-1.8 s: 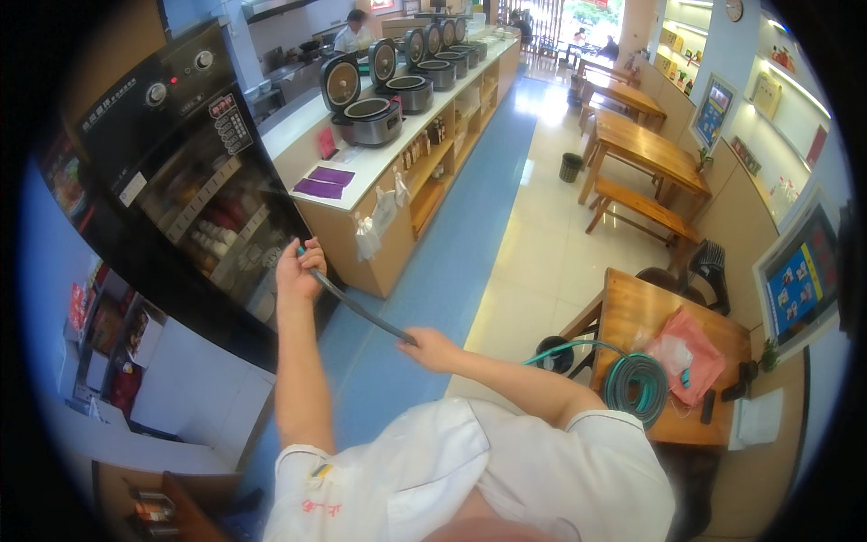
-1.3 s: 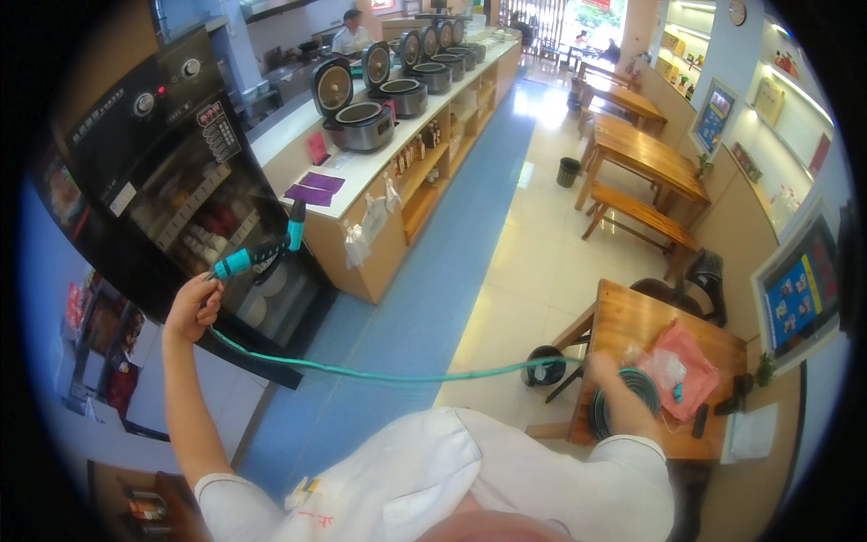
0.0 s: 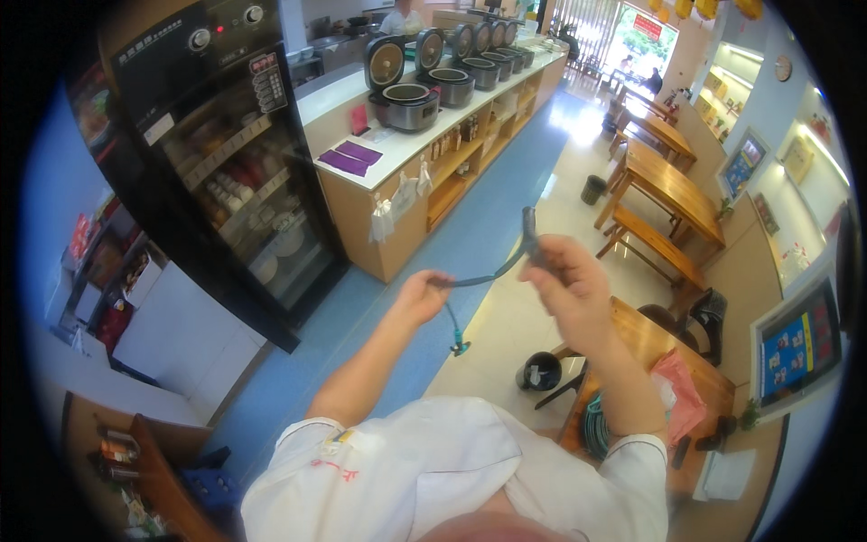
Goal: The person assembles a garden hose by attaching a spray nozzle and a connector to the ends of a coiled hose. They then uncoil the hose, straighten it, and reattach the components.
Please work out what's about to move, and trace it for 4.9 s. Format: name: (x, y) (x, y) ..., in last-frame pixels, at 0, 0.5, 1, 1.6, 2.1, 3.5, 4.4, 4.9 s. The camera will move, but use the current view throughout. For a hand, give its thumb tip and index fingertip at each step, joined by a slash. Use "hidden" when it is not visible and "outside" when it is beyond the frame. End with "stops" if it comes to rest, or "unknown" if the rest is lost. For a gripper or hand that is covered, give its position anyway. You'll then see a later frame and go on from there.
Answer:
grey and teal garden hose: (599, 425) (639, 401) (627, 411) (617, 415) (625, 412) (652, 419) (677, 414) (642, 422)
black and teal spray nozzle: (459, 346) (474, 319) (403, 303) (327, 371) (372, 374) (547, 427) (497, 385) (426, 369)
left hand: (433, 271)/(437, 272) (469, 172)/(480, 173) (320, 155)/(340, 166) (270, 234)/(285, 238) (307, 280)/(304, 282) (565, 328)/(571, 341) (448, 297)/(453, 285) (363, 318)/(363, 312)
right hand: (533, 275)/(531, 242) (452, 356)/(438, 330) (577, 359)/(579, 360) (659, 361)/(657, 364) (582, 379)/(584, 382) (581, 385)/(584, 381) (755, 372)/(741, 381) (704, 359)/(685, 339)

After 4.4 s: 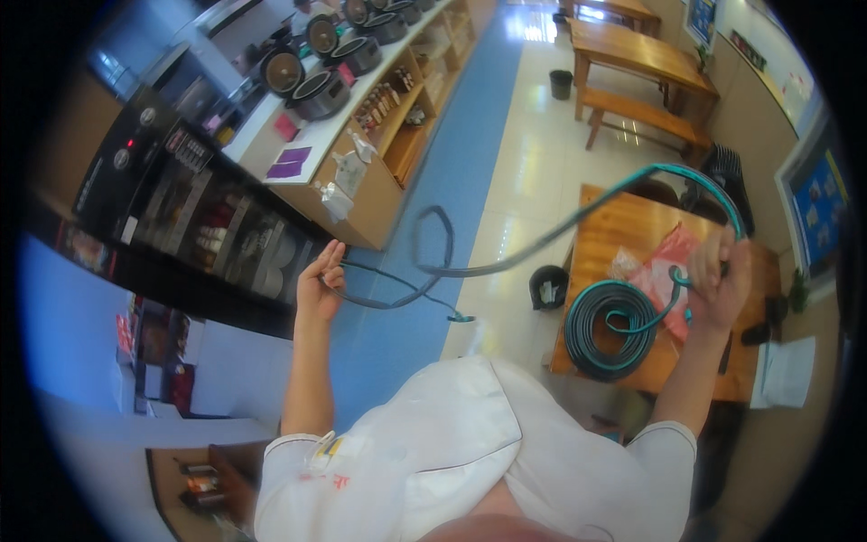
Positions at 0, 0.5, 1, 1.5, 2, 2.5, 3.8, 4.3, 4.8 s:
grey and teal garden hose: (610, 329) (595, 339) (586, 334) (598, 328) (586, 333) (604, 331) (618, 325) (603, 320) (582, 319)
black and teal spray nozzle: (462, 318) (413, 320) (399, 328) stops
left hand: (325, 257)/(334, 244) (316, 295)/(316, 290) (361, 349)/(382, 355) (369, 284)/(380, 286) (306, 273)/(317, 276) (318, 287)/(322, 286) (401, 262)/(414, 268) (284, 241)/(291, 242) (166, 258)/(172, 246)
right hand: (743, 243)/(721, 262) (574, 242)/(541, 217) (440, 341)/(419, 321) (459, 327)/(448, 318) (564, 297)/(568, 299) (610, 319)/(615, 325) (515, 301)/(517, 301) (567, 284)/(574, 292) (574, 304)/(574, 302)

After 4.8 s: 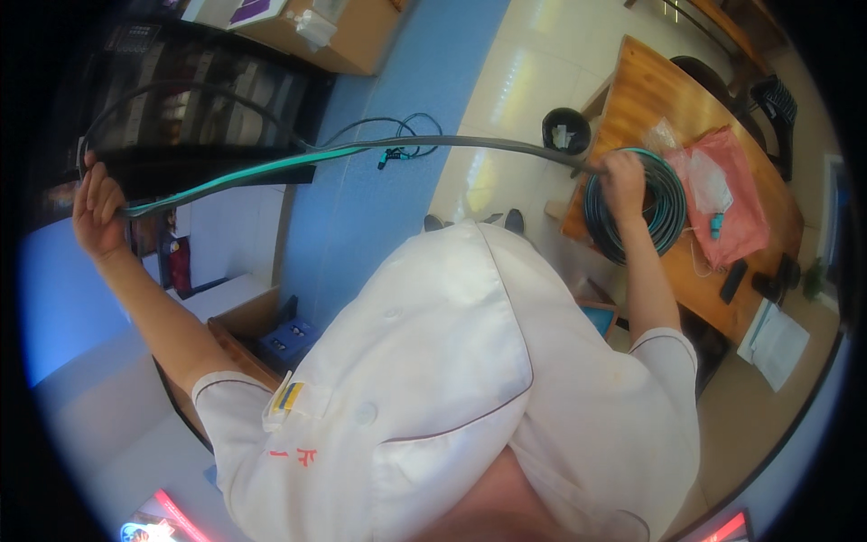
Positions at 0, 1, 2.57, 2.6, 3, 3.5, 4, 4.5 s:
grey and teal garden hose: (634, 205) (607, 207) (640, 217) (637, 211) (645, 219) (654, 216) (648, 221) (646, 218)
left hand: (87, 176)/(88, 159) (415, 142)/(443, 153) (359, 140)/(382, 151) (363, 135)/(386, 146) (302, 113)/(309, 116) (155, 158)/(155, 173) (293, 145)/(304, 148) (386, 79)/(394, 79)
right hand: (605, 166)/(606, 164) (438, 164)/(438, 159) (407, 174)/(408, 160) (411, 182)/(412, 170) (524, 155)/(527, 154) (539, 170)/(555, 170) (502, 104)/(504, 108) (473, 135)/(477, 138)

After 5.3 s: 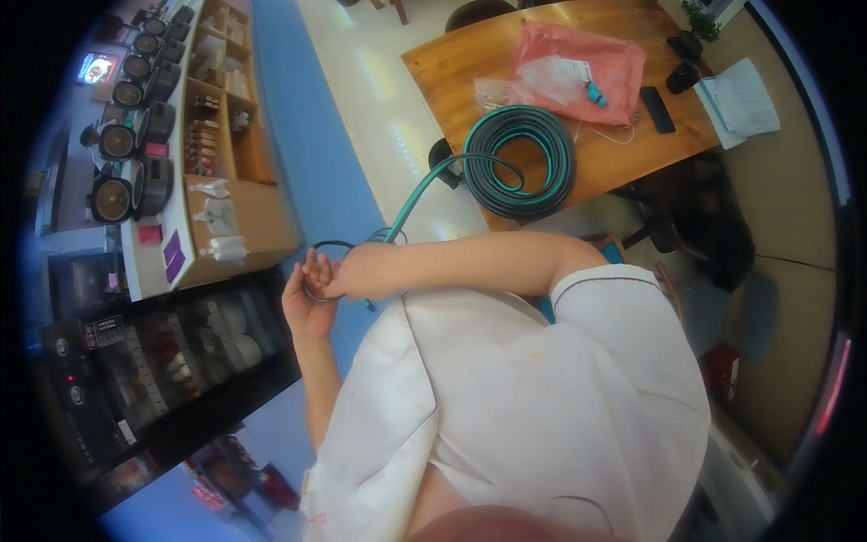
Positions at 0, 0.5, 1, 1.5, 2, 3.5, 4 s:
left hand: (294, 267)/(311, 252) (245, 320)/(239, 316) (222, 378)/(221, 375) (294, 325)/(324, 299) (241, 326)/(244, 326) (395, 295)/(393, 285) (511, 211)/(512, 180)
right hand: (354, 302)/(352, 296) (461, 187)/(470, 183) (443, 210)/(458, 207) (339, 312)/(337, 304) (449, 189)/(452, 189) (545, 159)/(565, 157) (562, 178)/(571, 176)

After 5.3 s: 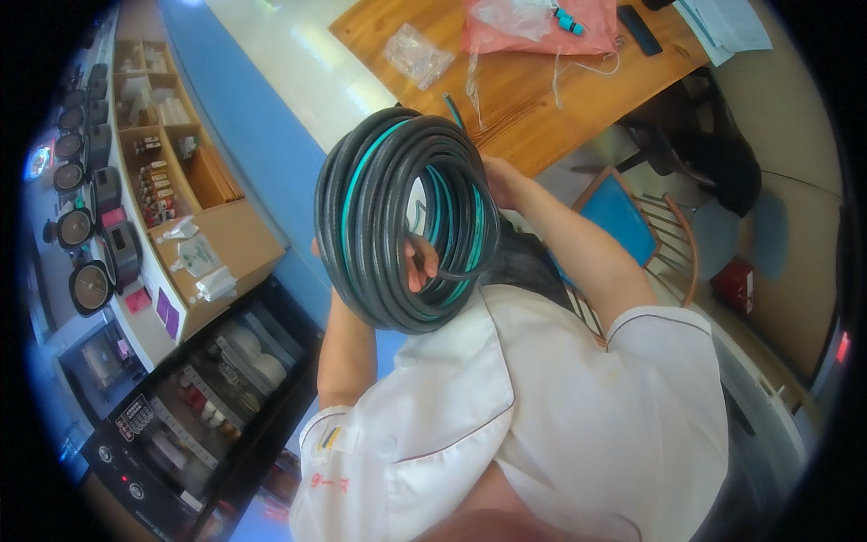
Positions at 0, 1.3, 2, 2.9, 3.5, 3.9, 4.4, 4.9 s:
grey and teal garden hose: (404, 220) (433, 134) (518, 102) (500, 123) (511, 88) (518, 73) (542, 51) (523, 88)
teal hose connector with black collar: (565, 20) (565, 20) (565, 20) (565, 20) (562, 19) (546, 4) outside outside
left hand: (323, 249)/(401, 247) (437, 128)/(451, 114) (496, 173)/(505, 141) (301, 286)/(297, 262) (407, 197)/(393, 179) (436, 169)/(431, 168) (478, 72)/(469, 64) (498, 58)/(482, 38)
right hand: (466, 153)/(452, 165) (729, 206)/(760, 201) (763, 212)/(748, 200) (485, 148)/(482, 139) (565, 24)/(566, 17) (544, 11)/(543, 5) outside outside

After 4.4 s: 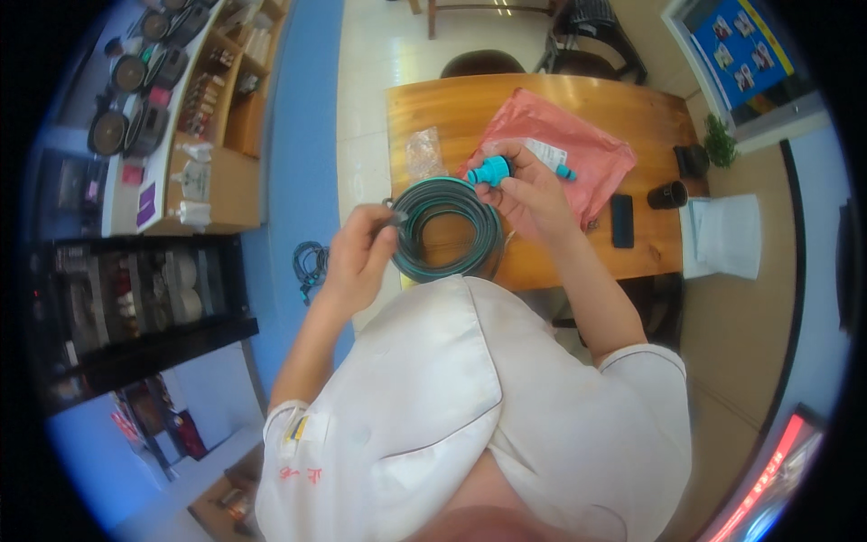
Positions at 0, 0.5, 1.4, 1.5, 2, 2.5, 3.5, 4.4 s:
grey and teal garden hose: (444, 230) (384, 260) (411, 264) (413, 266) (414, 270) (415, 272) (418, 263) (422, 262)
teal hose connector with black collar: (490, 172) (397, 211) (407, 230) (410, 234) (409, 240) (411, 245) (409, 234) (414, 232)
left hand: (389, 228)/(392, 218) (380, 237)/(379, 221) (400, 239)/(400, 206) (401, 242)/(402, 209) (402, 247)/(398, 217) (410, 255)/(398, 226) (407, 247)/(395, 218) (414, 243)/(402, 219)
right hand: (503, 177)/(493, 153) (435, 199)/(408, 180) (414, 240)/(410, 207) (414, 243)/(412, 209) (417, 245)/(406, 210) (420, 253)/(409, 224) (418, 243)/(411, 213) (427, 240)/(415, 207)

